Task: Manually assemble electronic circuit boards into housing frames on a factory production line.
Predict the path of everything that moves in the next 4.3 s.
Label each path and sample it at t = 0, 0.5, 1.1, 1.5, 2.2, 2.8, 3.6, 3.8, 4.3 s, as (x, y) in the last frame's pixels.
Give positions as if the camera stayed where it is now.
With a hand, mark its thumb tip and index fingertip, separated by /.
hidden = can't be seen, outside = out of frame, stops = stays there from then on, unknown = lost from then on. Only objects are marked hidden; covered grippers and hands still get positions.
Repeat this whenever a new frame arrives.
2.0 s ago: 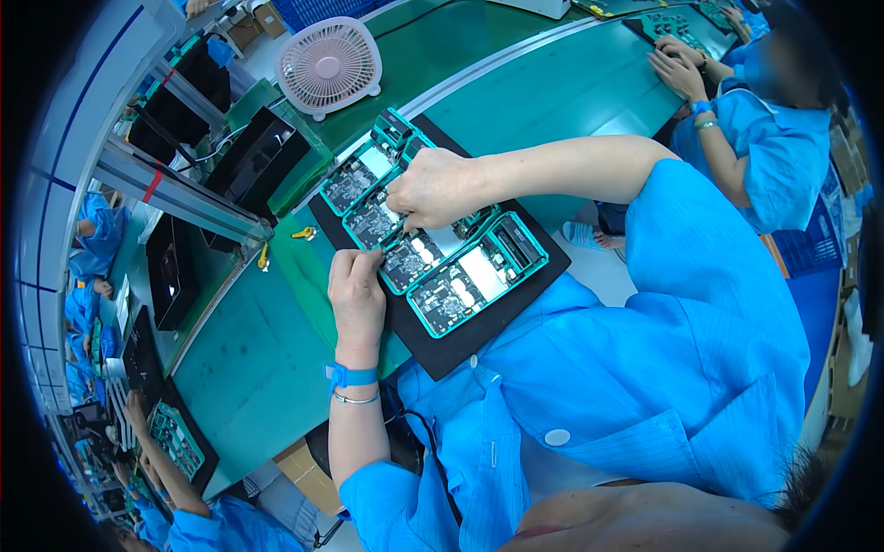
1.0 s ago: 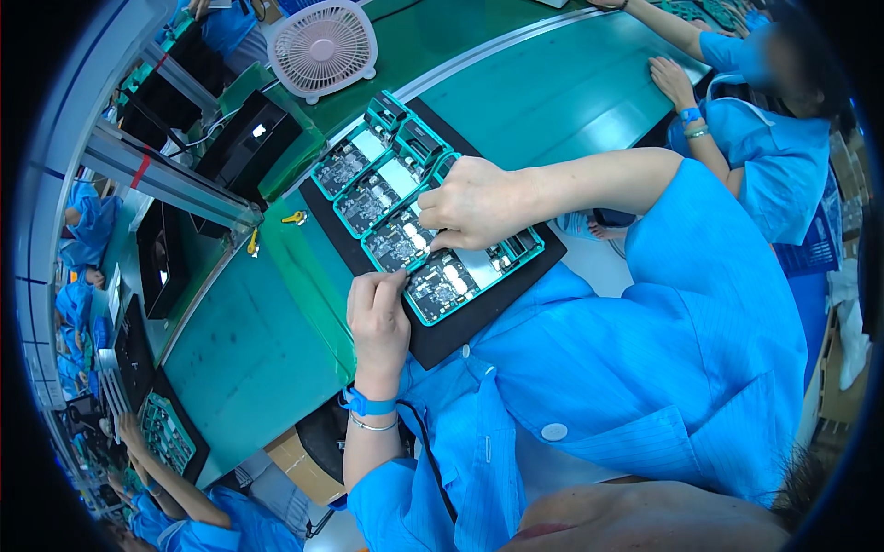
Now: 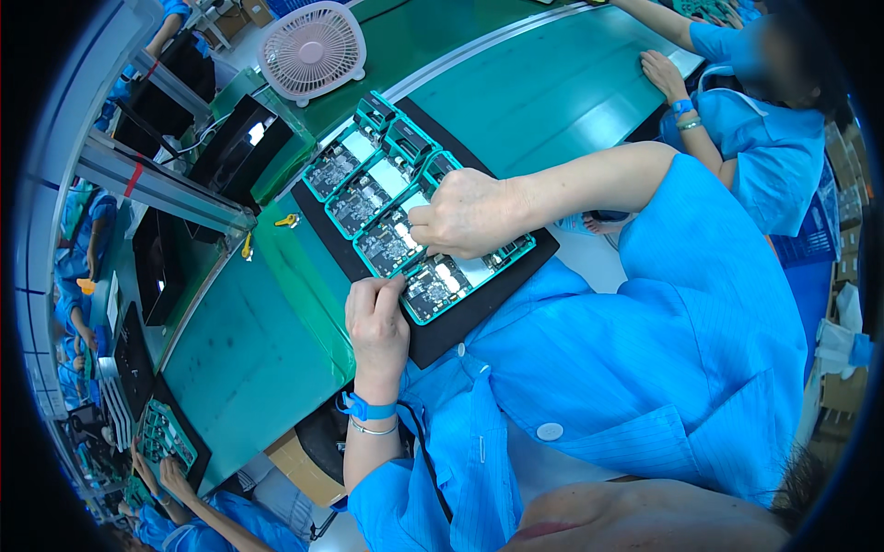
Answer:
black tray with four teal circuit-board housings: (417, 229) (417, 229) (417, 229) (413, 228) (422, 212) (465, 178) stops
metal tweezers: (417, 257) (417, 257) (419, 258) (486, 124) (308, 241) (229, 313) (227, 321) stops
thin green pry stick: hidden hidden (412, 282) (334, 273) (368, 227) (297, 348) (293, 355) (295, 352) (301, 364)
left hand: (394, 297)/(401, 282) (395, 296)/(402, 282) (395, 297)/(401, 287) (363, 312)/(326, 256) (393, 273)/(360, 227) (306, 355)/(287, 336) (299, 360)/(283, 342) (301, 358)/(285, 340) (300, 369)/(289, 354)
right hand: (437, 251)/(440, 232) (438, 253)/(441, 234) (436, 250)/(441, 234) (491, 124)/(503, 129) (275, 298)/(300, 290) (212, 306)/(230, 306) (225, 323)/(240, 315) stops

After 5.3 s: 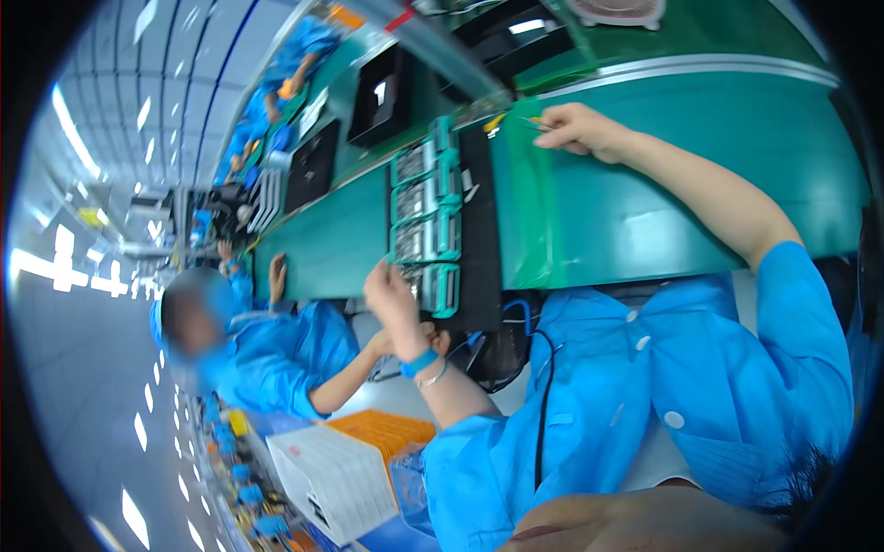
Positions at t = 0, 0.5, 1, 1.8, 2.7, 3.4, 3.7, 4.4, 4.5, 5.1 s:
black tray with four teal circuit-board housings: (439, 221) (446, 229) (486, 238) (566, 234) (505, 250) stops
metal tweezers: (541, 127) (532, 159) (536, 147) (655, 155) (490, 126) (475, 123) stops
thin green pry stick: (388, 259) (379, 261) (418, 294) (477, 268) hidden hidden hidden hidden hidden hidden
left hand: (392, 269)/(383, 261) (383, 258)/(377, 257) (439, 281)/(426, 271) (477, 268)/(462, 236) (451, 140)/(453, 130) (452, 146)/(452, 142) (451, 149)/(452, 146) stops
right hand: (537, 144)/(550, 143) (536, 188)/(535, 181) (529, 167)/(534, 167) (608, 193)/(612, 187) (499, 130)/(515, 122) (483, 128)/(493, 114) stops

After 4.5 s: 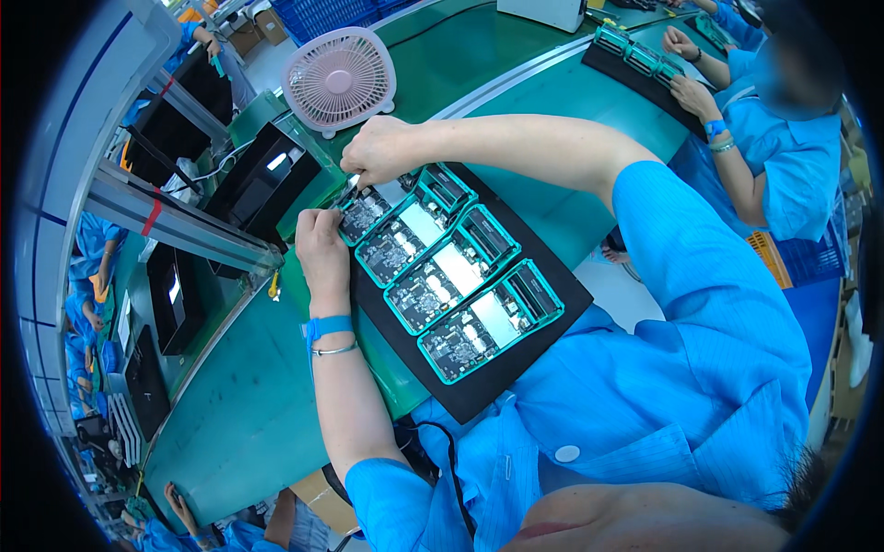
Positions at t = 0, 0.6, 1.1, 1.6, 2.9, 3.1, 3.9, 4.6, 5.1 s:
metal tweezers: (352, 182) (350, 182) (366, 173) (379, 218) (378, 222) stops
left hand: (334, 220)/(336, 215) (338, 214)/(336, 217) (340, 234)/(338, 234) (358, 238)/(356, 237) (358, 246)/(358, 245) stops
right hand: (364, 188)/(367, 172) (364, 183)/(364, 168) (380, 189)/(388, 169) (391, 213)/(402, 189) (396, 219)/(401, 198) stops

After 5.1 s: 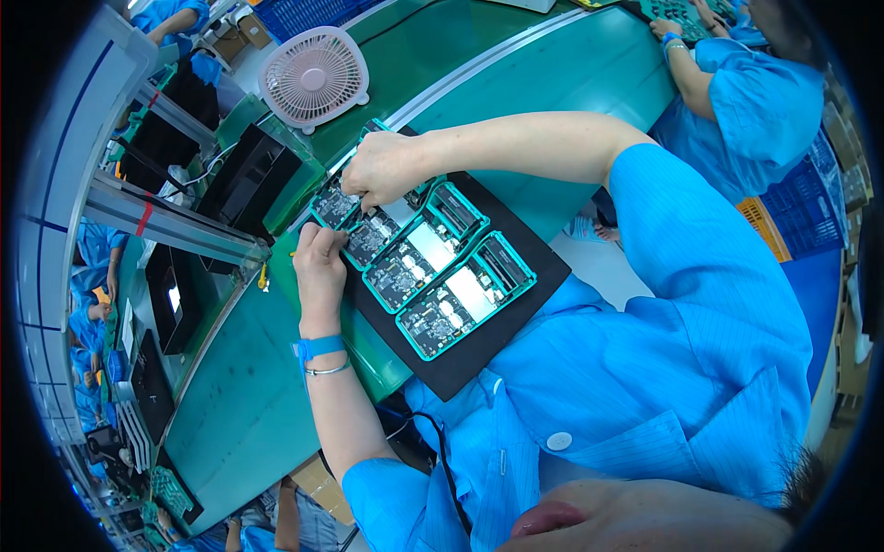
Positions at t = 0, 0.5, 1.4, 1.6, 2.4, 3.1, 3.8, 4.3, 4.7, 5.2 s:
metal tweezers: (358, 217) (382, 245) (385, 253) (385, 253) (385, 254) (419, 292) (421, 295) (418, 297) (421, 297) (430, 247)
left hand: (339, 238)/(338, 239) (356, 272)/(356, 269) (363, 282)/(368, 278) (362, 283)/(368, 277) (365, 282)/(370, 276) (394, 323)/(398, 314) (398, 330)/(404, 319) (397, 332)/(403, 319) (397, 333)/(405, 320) (375, 351)/(357, 316)
right hand: (370, 208)/(373, 190) (392, 235)/(395, 213) (399, 244)/(401, 223) (398, 243)/(400, 221) (399, 245)/(398, 225) (434, 283)/(433, 260) (435, 288)/(434, 264) (435, 288)/(437, 268) (438, 290)/(436, 268) (432, 252)/(445, 227)

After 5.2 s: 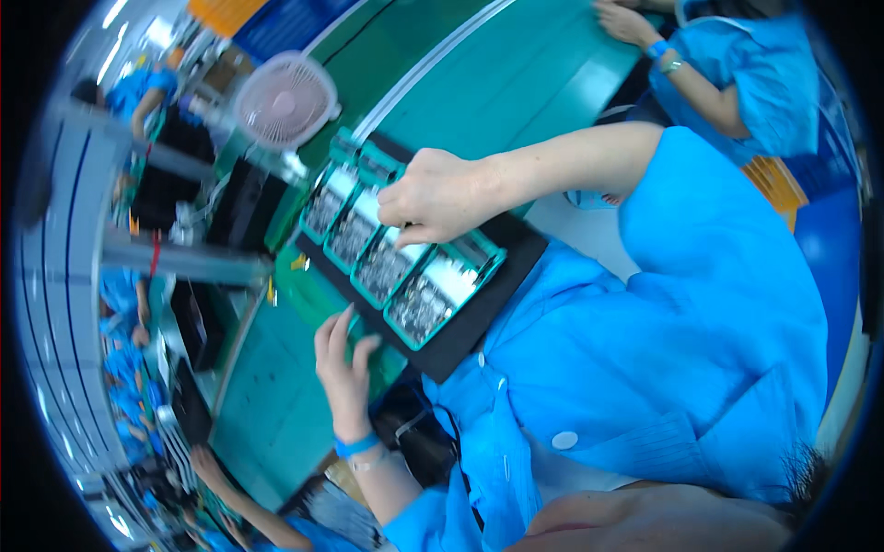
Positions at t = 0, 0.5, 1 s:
black tray with four teal circuit-board housings: (407, 255) (418, 229) (422, 210)
metal tweezers: (402, 241) (504, 131) (516, 128)
left hand: (376, 345)/(353, 315) (384, 322)/(346, 276) (381, 288)/(344, 236)
right hand: (405, 246)/(414, 220) (509, 137)/(525, 143) (522, 136)/(536, 142)

